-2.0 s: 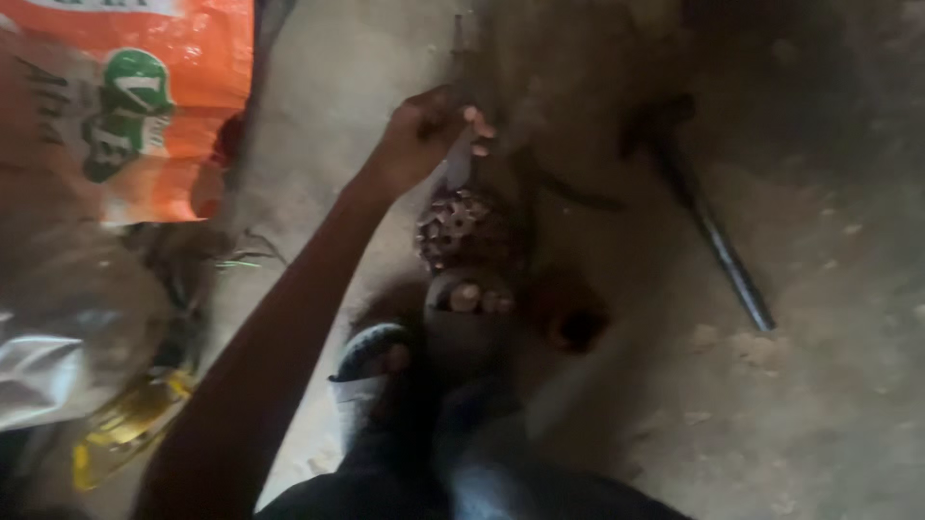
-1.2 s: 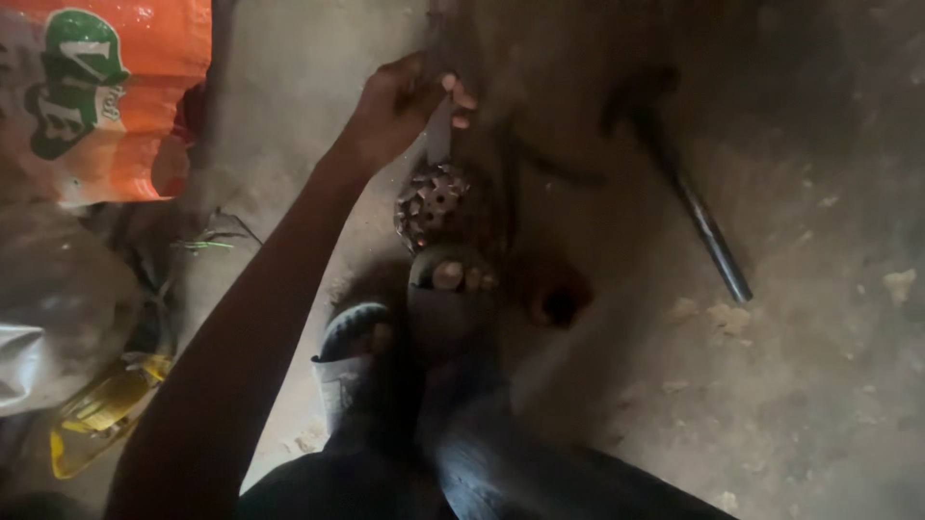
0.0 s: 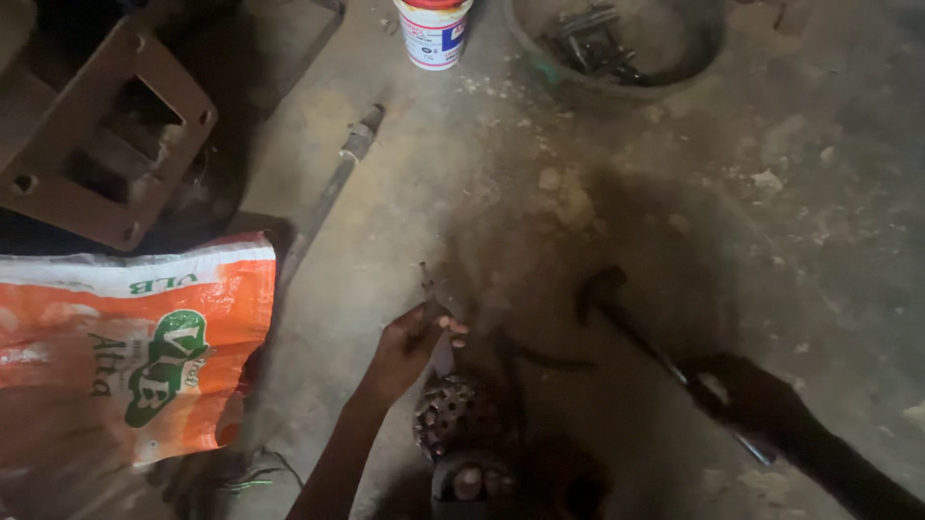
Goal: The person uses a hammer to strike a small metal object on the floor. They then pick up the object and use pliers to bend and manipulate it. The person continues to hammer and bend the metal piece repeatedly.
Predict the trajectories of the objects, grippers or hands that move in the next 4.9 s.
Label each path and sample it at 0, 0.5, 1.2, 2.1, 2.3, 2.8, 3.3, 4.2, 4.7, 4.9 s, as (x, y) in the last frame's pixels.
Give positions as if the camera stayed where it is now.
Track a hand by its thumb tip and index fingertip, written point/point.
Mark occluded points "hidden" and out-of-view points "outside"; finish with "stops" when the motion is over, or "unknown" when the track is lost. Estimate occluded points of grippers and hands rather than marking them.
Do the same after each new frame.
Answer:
claw hammer with dark handle: (669, 367) (675, 365) (558, 238) (522, 277) (568, 230) (558, 285) (671, 233) (688, 334) (643, 353) (621, 369)
flat metal chisel with pointed tang: (437, 324) (435, 328) (441, 335) (447, 329) (447, 326) (448, 330) (406, 373) (430, 303) (426, 319) (431, 321)
left hand: (442, 323)/(451, 320) (438, 329)/(446, 324) (444, 320)/(453, 315) (456, 315)/(464, 312) (452, 313)/(460, 303) (451, 318)/(463, 307) (434, 389)/(408, 378) (429, 312)/(435, 281) (433, 317)/(438, 301) (434, 320)/(438, 295)
right hand: (697, 398)/(695, 361) (677, 375)/(674, 362) (553, 252)/(572, 280) (496, 236)/(520, 226) (543, 210)/(556, 219) (526, 242)/(550, 252) (653, 204)/(650, 204) (660, 265)/(663, 283) (611, 279)/(628, 309) (583, 289)/(619, 323)

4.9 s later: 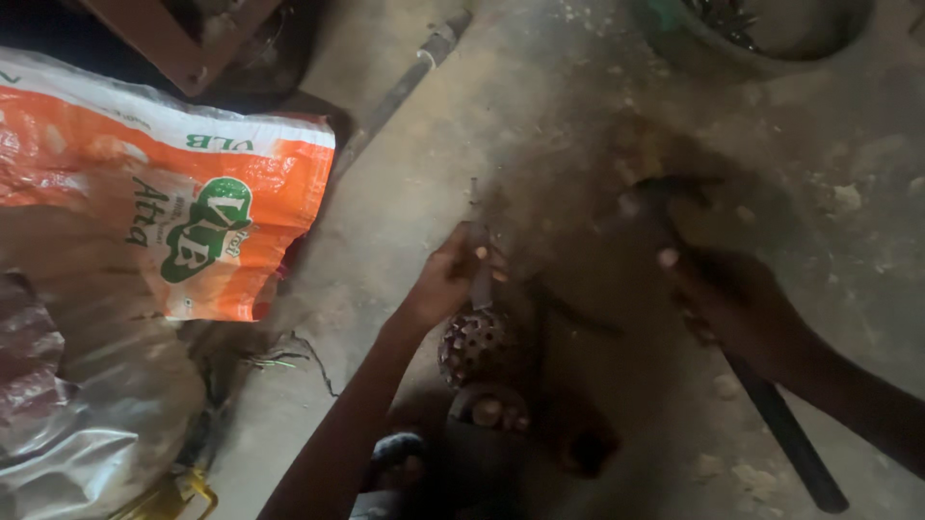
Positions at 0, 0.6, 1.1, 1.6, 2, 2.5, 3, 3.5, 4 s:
claw hammer with dark handle: (723, 335) (733, 304) (682, 214) (658, 211) (696, 237) (692, 278) (705, 201) (657, 165) (669, 231)
left hand: (484, 253)/(493, 229) (492, 252)/(501, 228) (494, 257)/(498, 226) (497, 264)/(502, 235) (500, 264)/(509, 241) (496, 260)/(503, 229) (503, 264)/(513, 237) (501, 261)/(507, 239) (500, 262)/(503, 230)
right hand: (663, 253)/(689, 296) (646, 201)/(658, 242) (579, 124)/(593, 167) (602, 95)/(602, 140) (584, 121)/(604, 165) (590, 189)/(600, 220) (617, 98)/(620, 137) (613, 88)/(610, 134) (564, 135)/(587, 169)

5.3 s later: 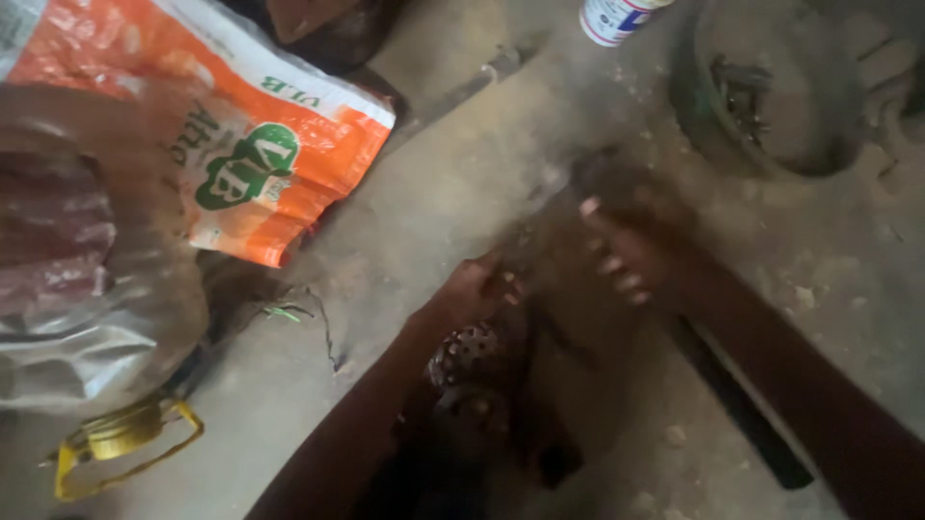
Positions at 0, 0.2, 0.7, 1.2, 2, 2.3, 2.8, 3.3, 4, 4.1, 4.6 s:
claw hammer with dark handle: (672, 315) (668, 215) (669, 300) (687, 311) (684, 194) (684, 240) (677, 207) (660, 262) (663, 276) (697, 258) (701, 193)
left hand: (508, 293)/(523, 256) (506, 286)/(517, 265) (508, 281)/(517, 256) (504, 280)/(508, 241) (496, 266)/(511, 261) (490, 259)/(503, 264) (502, 284)/(511, 256) (512, 287)/(518, 268) (514, 301)/(519, 264) (516, 296)/(520, 261) (511, 287)/(518, 251)
right hand: (608, 203)/(608, 233) (652, 158)/(631, 179) (606, 165)/(606, 211) (642, 193)/(631, 210) (613, 127)/(629, 157) (600, 157)/(621, 185) (626, 151)/(633, 181) (583, 178)/(608, 195) (590, 200)/(608, 206) (614, 169)/(632, 181) (647, 134)/(660, 162)

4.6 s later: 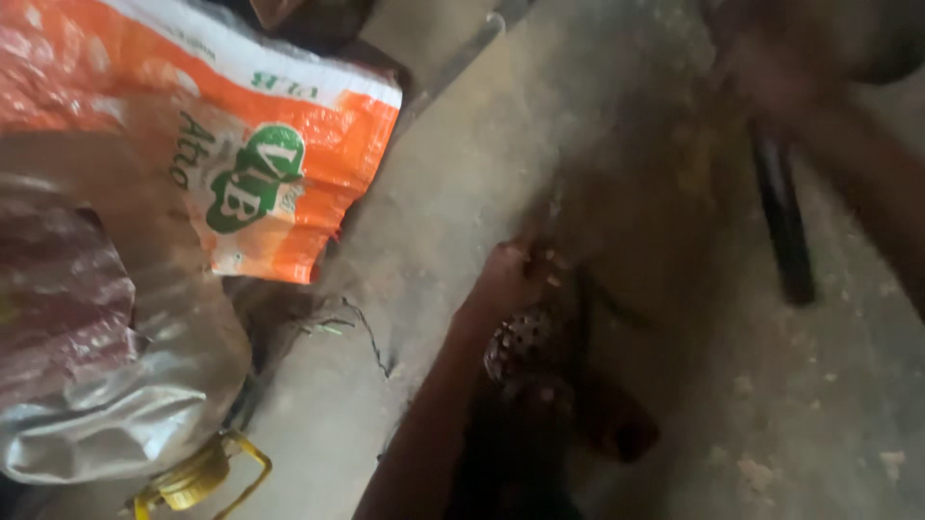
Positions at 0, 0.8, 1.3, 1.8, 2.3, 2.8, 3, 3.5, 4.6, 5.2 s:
claw hammer with dark handle: (763, 123) (757, 288) (703, 313) (655, 247) (809, 204) (792, 215) (772, 221) (736, 249) (800, 227) (826, 225)
flat metal chisel with pointed tang: (541, 248) (558, 253) (527, 272) (539, 287) (485, 306) (531, 268) (560, 245) (567, 244) (569, 250) (558, 258)
left hand: (548, 257)/(551, 218) (568, 271)/(569, 230) (543, 297)/(509, 278) (571, 281)/(560, 281) (516, 328)/(504, 316) (532, 287)/(526, 277) (565, 252)/(580, 221) (568, 254)/(580, 234) (577, 266)/(585, 247) (573, 265)/(584, 248)
right hand: (691, 62)/(708, 93) (682, 201)/(703, 237) (641, 244)/(661, 277) (687, 145)/(640, 186) (885, 79)/(821, 141) (844, 106)/(792, 158) (812, 118)/(772, 168) (756, 156)/(721, 197) (719, 133)/(709, 169) (714, 165)/(717, 182)

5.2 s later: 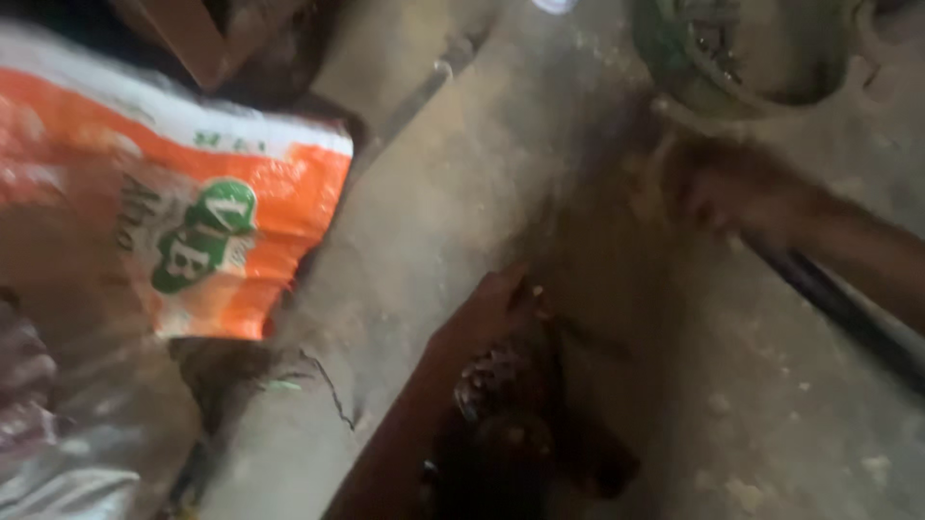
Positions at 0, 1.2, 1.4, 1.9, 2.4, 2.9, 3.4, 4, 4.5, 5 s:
claw hammer with dark handle: (759, 243) (698, 355) stops
flat metal chisel with pointed tang: (522, 289) (434, 310) (454, 298) stops
metal pliers: (572, 339) (572, 339) (643, 307) (549, 391) (523, 310) (487, 346) (490, 368) (482, 344) (492, 341) (483, 318)
left hand: (537, 294)/(547, 277) (435, 281)/(425, 270) (372, 338)/(362, 314) (440, 390)/(434, 328) (481, 366)/(480, 354) (426, 324)/(426, 321) (461, 314)/(446, 306) (455, 307)/(439, 282) (481, 295)/(452, 270) (536, 358)/(441, 241)
right hand: (656, 190)/(662, 206) (606, 349)/(604, 328) (693, 339)/(691, 317) (578, 402)/(563, 395) (573, 330)/(564, 357) (537, 393)/(536, 372) (532, 397)/(535, 387) (488, 360)/(484, 305) (455, 404)/(454, 303) (487, 305)/(450, 276)

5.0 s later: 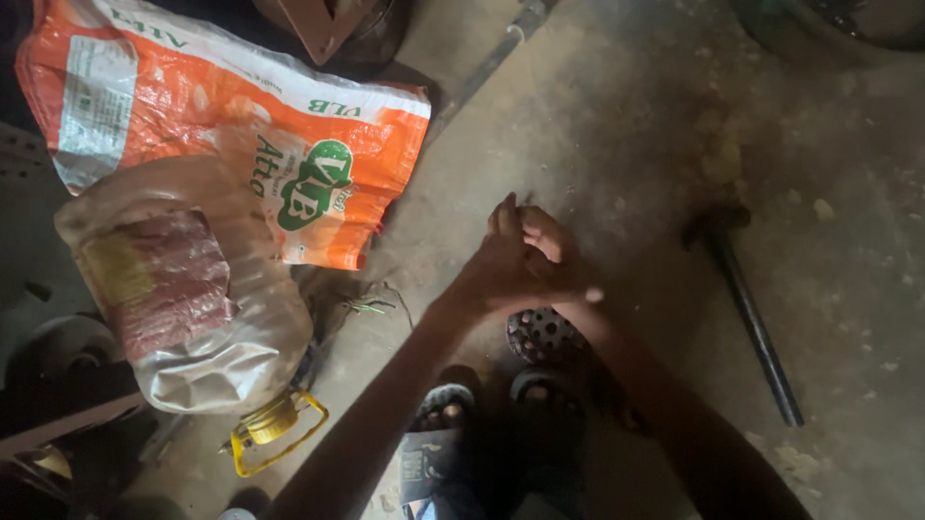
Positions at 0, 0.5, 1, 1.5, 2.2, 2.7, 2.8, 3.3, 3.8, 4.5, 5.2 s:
metal pliers: (538, 266) (534, 251) (530, 239) (526, 238) (552, 268) (569, 275) (569, 281) (689, 295) (640, 286) (623, 288) (567, 312)
left hand: (583, 301)/(504, 196) (574, 292)/(519, 204) (563, 250)/(540, 212) (558, 240)/(525, 201) (552, 217)/(552, 201) (547, 204)/(547, 200) (552, 201)/(555, 197) (528, 306)/(517, 291) (521, 294)/(531, 283) (513, 270)/(519, 263) (509, 312)/(506, 303)
right hand: (542, 254)/(512, 228) (520, 239)/(518, 229) (514, 214)/(523, 210) (512, 217)/(521, 215) (555, 233)/(549, 227) (637, 288)/(623, 258) (634, 297)/(622, 272) (767, 291)/(747, 291) (728, 270)/(715, 286) (693, 281)/(688, 285) (654, 281)/(646, 286)

